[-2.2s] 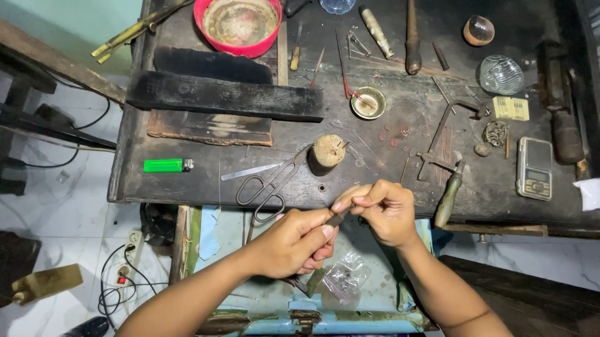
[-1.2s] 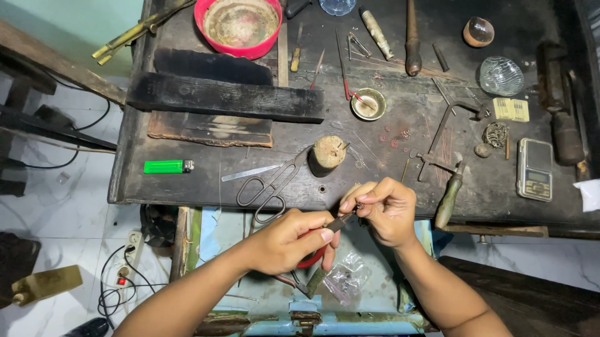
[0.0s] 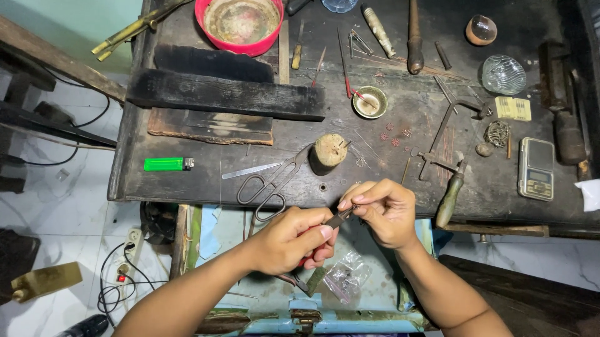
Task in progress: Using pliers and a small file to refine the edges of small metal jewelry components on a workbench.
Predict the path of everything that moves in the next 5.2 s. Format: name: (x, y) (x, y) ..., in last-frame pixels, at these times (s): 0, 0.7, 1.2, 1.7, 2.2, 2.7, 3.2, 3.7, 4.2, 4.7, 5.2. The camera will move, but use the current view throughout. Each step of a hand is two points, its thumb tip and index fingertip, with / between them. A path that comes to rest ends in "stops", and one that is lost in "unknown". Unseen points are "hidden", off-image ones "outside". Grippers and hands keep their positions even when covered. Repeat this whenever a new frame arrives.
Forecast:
red-handled pliers: (322, 232) (324, 231) (319, 227) (322, 254) (306, 259) (294, 265) stops
small metal jewelry piece: (354, 207) (354, 205) (349, 204) (351, 181) (354, 161) (357, 141) (344, 144) hidden hidden hidden (344, 145)
jeweler's saw with wooden handle: (446, 166) (446, 166) (446, 166) (446, 166) (446, 166) (446, 166) (446, 166) (446, 166) (455, 164) (350, 254) (265, 253)
left hand: (331, 231)/(328, 251) (329, 230)/(320, 245) (329, 222)/(322, 240) (329, 258)/(310, 269) (289, 260)/(299, 262) (276, 288)/(274, 268) (275, 288)/(280, 272) (419, 260)/(416, 237) (469, 199)/(454, 195) (366, 311)/(367, 295) (291, 287)/(280, 267)
right hand: (356, 207)/(356, 202) (356, 207)/(353, 202) (354, 207)/(352, 203) (365, 202)/(369, 199) (371, 178)/(376, 170) (362, 140)/(364, 135) (348, 147)/(348, 143) (477, 182)/(485, 177) (520, 261)/(524, 259) (390, 172)/(393, 160) (348, 146)/(356, 136)

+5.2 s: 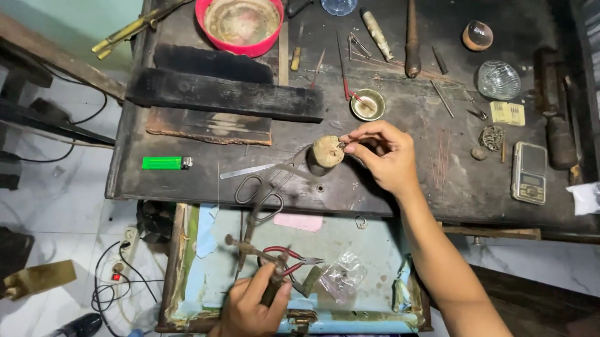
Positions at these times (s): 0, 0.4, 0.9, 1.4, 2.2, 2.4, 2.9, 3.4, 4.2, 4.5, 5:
red-handled pliers: (292, 262) (292, 262) (292, 262) (292, 262) (292, 262) (292, 262) (292, 262) (292, 262) (291, 267) (314, 250) (347, 188)
small metal jewelry piece: (342, 145) (341, 146) (342, 146) (343, 145) (343, 146) (342, 145) (344, 146) (349, 143) (363, 146) (360, 146) (356, 146)
jeweler's saw with wooden handle: (262, 251) (276, 271) (277, 275) (277, 275) (270, 272) (269, 274) (230, 269) (224, 260) (234, 239) stops
left hand: (288, 285)/(277, 265) (271, 314)/(275, 308) (330, 210)/(319, 167) (344, 162)/(338, 128) (272, 315)/(252, 311) (266, 321)/(257, 313) (224, 313)/(225, 309) (218, 297)/(215, 297) (291, 278)/(303, 256) (320, 236)/(331, 232) (344, 176)/(360, 180)
right hand: (346, 146)/(354, 137) (345, 146)/(352, 133) (343, 144)/(349, 129) (345, 145)/(351, 133) (349, 144)/(355, 137) (349, 142)/(354, 135) (349, 142)/(355, 135) (358, 135)/(364, 131) (371, 141)/(370, 140) (364, 143)/(360, 139) (364, 140)/(362, 136)

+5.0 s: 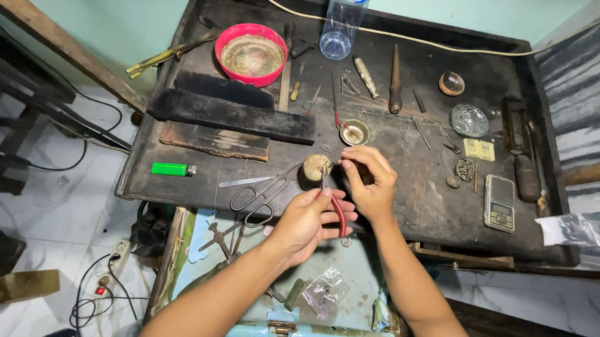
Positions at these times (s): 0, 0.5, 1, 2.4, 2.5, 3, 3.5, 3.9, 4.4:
red-handled pliers: (329, 199) (324, 194) (317, 196) (319, 185) (326, 182) stops
left hand: (328, 191)/(343, 196) (326, 182)/(334, 198) (321, 187)/(330, 202) (317, 194)/(322, 158) (327, 191)/(329, 160) (334, 184)/(328, 158) (334, 185)/(322, 157) (332, 199)/(325, 171) (337, 192)/(325, 165)
right hand: (345, 158)/(343, 155) (344, 158)/(345, 155) (343, 161)/(337, 160) (325, 167)/(328, 165) stops

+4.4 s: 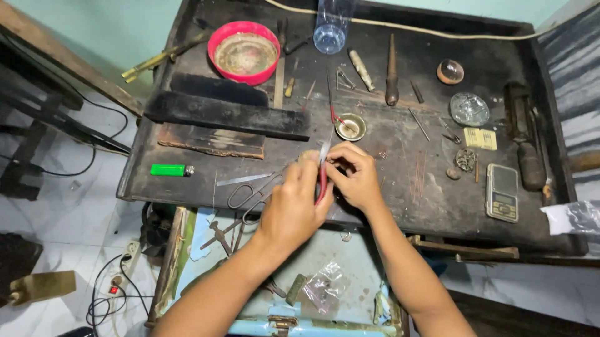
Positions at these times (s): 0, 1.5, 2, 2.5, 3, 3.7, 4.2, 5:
red-handled pliers: (322, 174) (315, 170) (304, 230) (318, 249) (316, 245) (462, 201) (453, 191) (448, 188)
small metal jewelry piece: hidden (326, 156) (329, 157) (326, 158) hidden hidden hidden (340, 160)
left hand: (329, 184)/(317, 158) (329, 178)/(308, 150) (317, 242)/(313, 215) (324, 268)/(320, 232) (324, 271)/(309, 231) (324, 270)/(320, 236) (321, 259)/(319, 232) (329, 169)/(321, 151)
right hand: (323, 162)/(326, 161) (321, 159)/(325, 157) (331, 161)/(330, 152) (328, 161)/(331, 150) (322, 237)/(318, 233) (472, 181)/(478, 182) (460, 170)/(468, 165) (349, 155)/(350, 147)

